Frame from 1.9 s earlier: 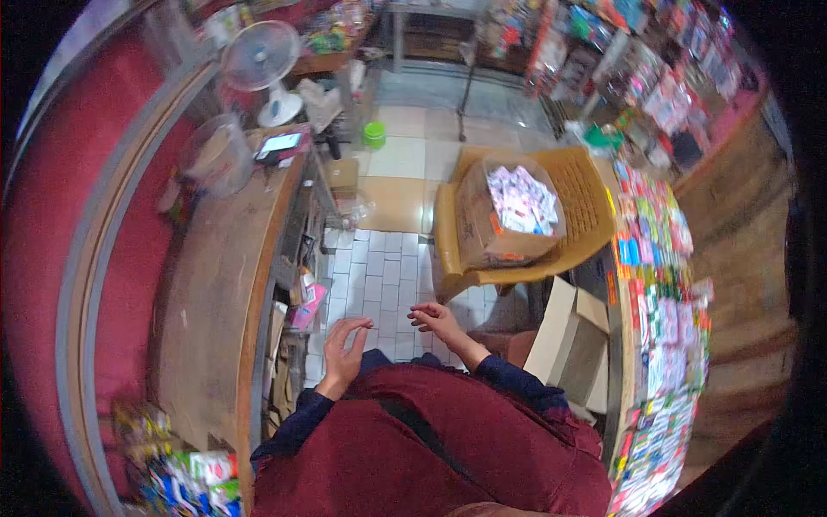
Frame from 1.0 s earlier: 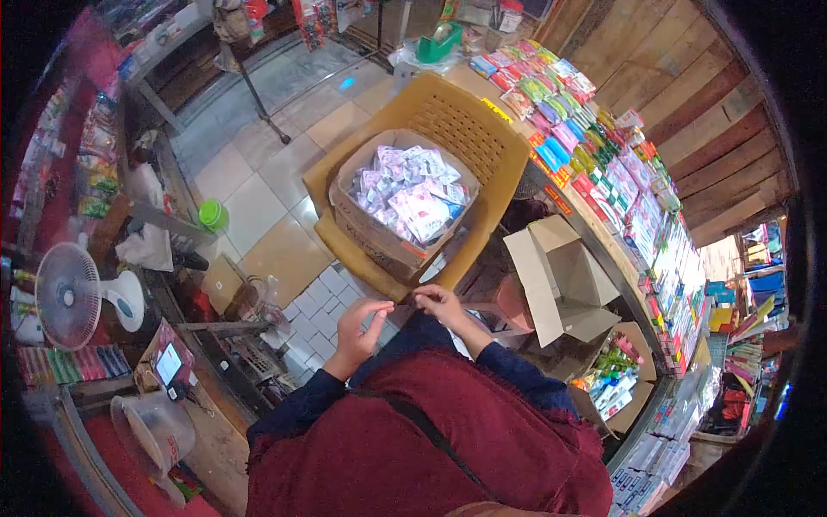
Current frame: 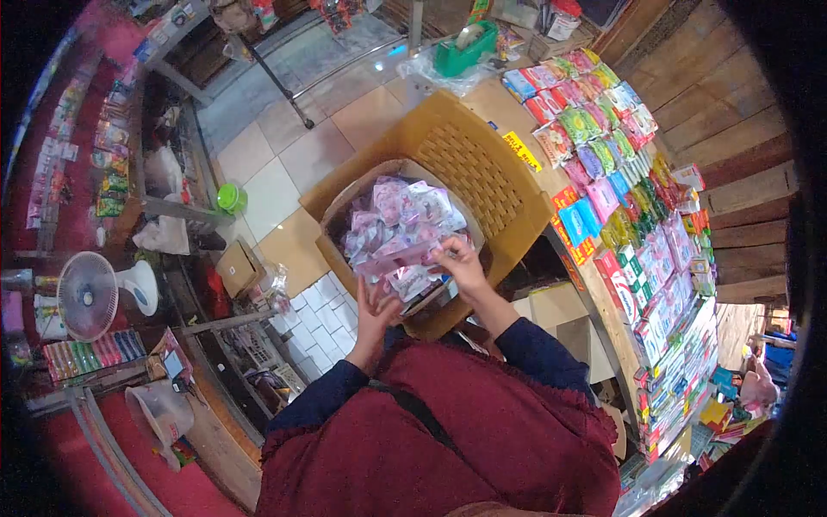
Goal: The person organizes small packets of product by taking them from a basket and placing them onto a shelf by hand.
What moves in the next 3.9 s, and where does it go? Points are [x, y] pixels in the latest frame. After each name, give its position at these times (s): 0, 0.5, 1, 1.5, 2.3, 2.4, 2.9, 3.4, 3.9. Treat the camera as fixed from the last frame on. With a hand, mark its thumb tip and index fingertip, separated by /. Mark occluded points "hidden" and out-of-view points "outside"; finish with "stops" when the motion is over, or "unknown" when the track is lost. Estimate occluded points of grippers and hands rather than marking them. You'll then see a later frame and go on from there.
pink Yumeda pouch: [402, 256] [324, 316] [328, 407] outside outside outside outside outside outside
pink Yumeda pouch: hidden [401, 270] [390, 277] [304, 482] outside outside outside outside outside
left hand: [396, 302]/[362, 277] [301, 321]/[300, 317] [324, 388]/[327, 388] [325, 499]/[325, 498] outside outside outside outside outside
right hand: [434, 252]/[437, 253] [385, 253]/[384, 240] [398, 247]/[401, 239] [319, 455]/[320, 454] outside outside outside outside outside

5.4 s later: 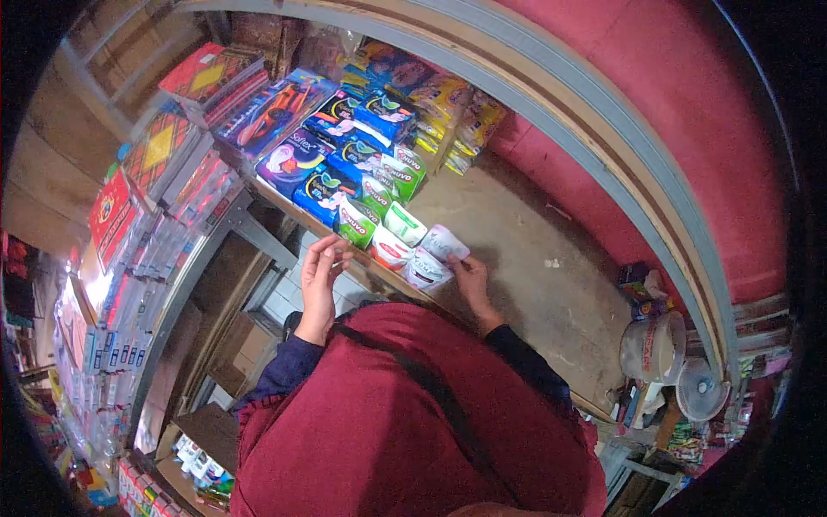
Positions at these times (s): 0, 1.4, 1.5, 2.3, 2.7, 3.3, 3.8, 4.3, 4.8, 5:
left hand: [326, 249]/[335, 239] [438, 274]/[448, 272] [459, 303]/[469, 301] outside outside outside outside outside outside outside
right hand: [450, 257]/[448, 257] [468, 341]/[479, 332] [472, 363]/[484, 355] outside outside outside outside outside outside outside

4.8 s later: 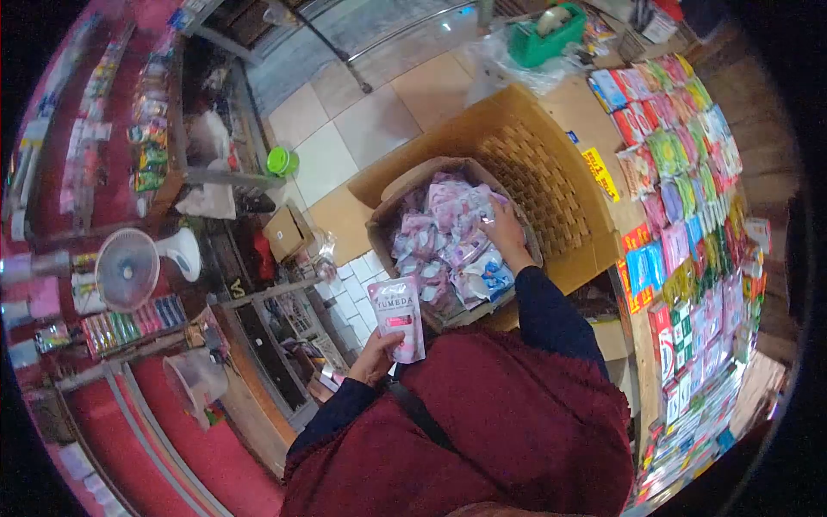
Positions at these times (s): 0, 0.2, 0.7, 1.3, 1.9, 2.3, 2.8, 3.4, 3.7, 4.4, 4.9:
pink Yumeda pouch: [398, 318] [385, 335] [357, 390] outside outside outside outside outside outside outside outside
pink Yumeda pouch: hidden hidden [473, 238] [340, 466] outside outside outside outside stops
left hand: [402, 334]/[404, 317] [399, 346]/[402, 332] [384, 386]/[387, 369] [359, 492]/[358, 483] outside outside outside outside outside outside outside
right hand: [480, 225]/[493, 199] [488, 218]/[486, 198] [489, 196]/[489, 193] [334, 456]/[330, 451] outside outside outside outside outside/[331, 516] outside outside

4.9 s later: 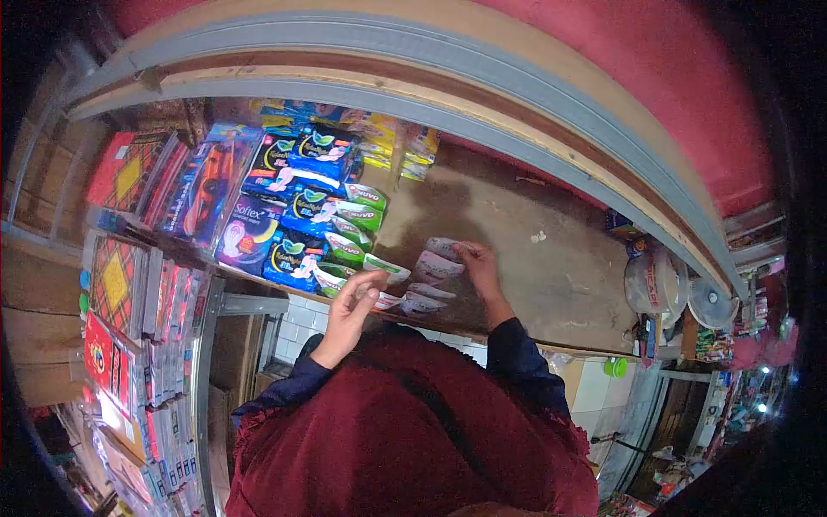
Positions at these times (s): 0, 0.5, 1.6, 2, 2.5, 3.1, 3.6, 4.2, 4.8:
purple Yumeda pouch: hidden hidden hidden hidden hidden outside [609, 501] [614, 486] [621, 462]
purple Yumeda pouch: hidden hidden hidden hidden hidden hidden outside outside [639, 484]
left hand: [377, 292]/[382, 275] [375, 291]/[383, 275] [556, 472]/[560, 470] [561, 511]/[562, 511] [616, 484]/[613, 486] [629, 466]/[626, 467] [612, 493]/[599, 495] [612, 492]/[606, 489] [629, 458]/[617, 462]
right hand: [456, 247]/[452, 245] [447, 253]/[445, 248] [548, 474]/[551, 467] [527, 508]/[529, 503] [561, 510]/[561, 508] [550, 514]/outside [605, 511]/[604, 513] outside [621, 492]/[627, 490]

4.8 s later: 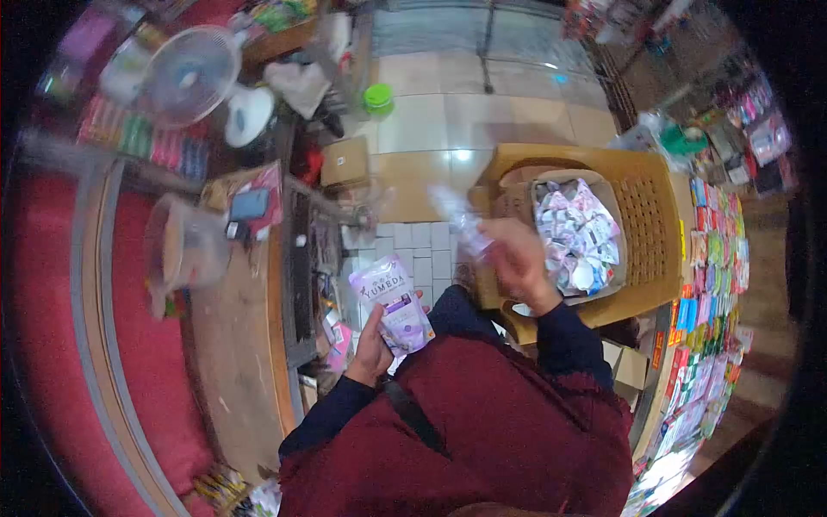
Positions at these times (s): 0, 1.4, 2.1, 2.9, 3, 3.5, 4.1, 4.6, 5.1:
purple Yumeda pouch: [393, 305] outside outside outside outside outside outside [258, 516] [262, 508]
purple Yumeda pouch: [461, 222] outside outside outside outside outside stops
left hand: [377, 300]/[406, 287] outside outside outside outside outside outside outside outside
right hand: [490, 249]/[487, 232] outside [266, 516]/[262, 515] outside outside outside/[265, 514] outside outside outside

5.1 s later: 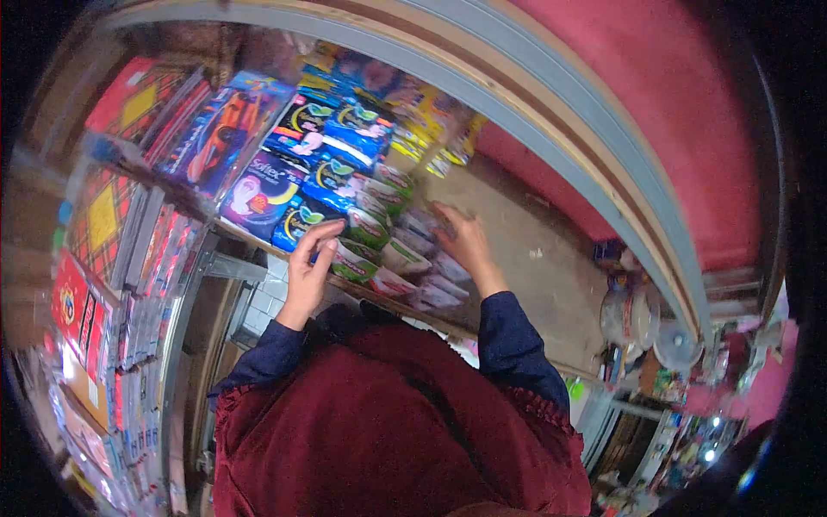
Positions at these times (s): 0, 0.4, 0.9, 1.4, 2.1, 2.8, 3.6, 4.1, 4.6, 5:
pink Yumeda pouch: hidden hidden hidden hidden hidden outside [550, 503] [554, 479] [536, 434] [488, 407]
pink Yumeda pouch: hidden hidden hidden hidden hidden hidden outside [566, 514] [527, 451] [487, 414]
left hand: [334, 242]/[340, 230] [460, 321]/[471, 312] [541, 491]/[540, 491] [562, 490]/[560, 491] [576, 495]/[573, 496] [554, 515]/[541, 514] [554, 505]/[545, 503] [560, 477]/[554, 475] [534, 435]/[533, 428] [481, 410]/[481, 399]
right hand: [435, 231]/[437, 206] [523, 349]/[536, 337] [513, 500]/[520, 497] [530, 497]/[531, 495] outside outside outside outside [528, 462]/[524, 453] [498, 419]/[498, 407]

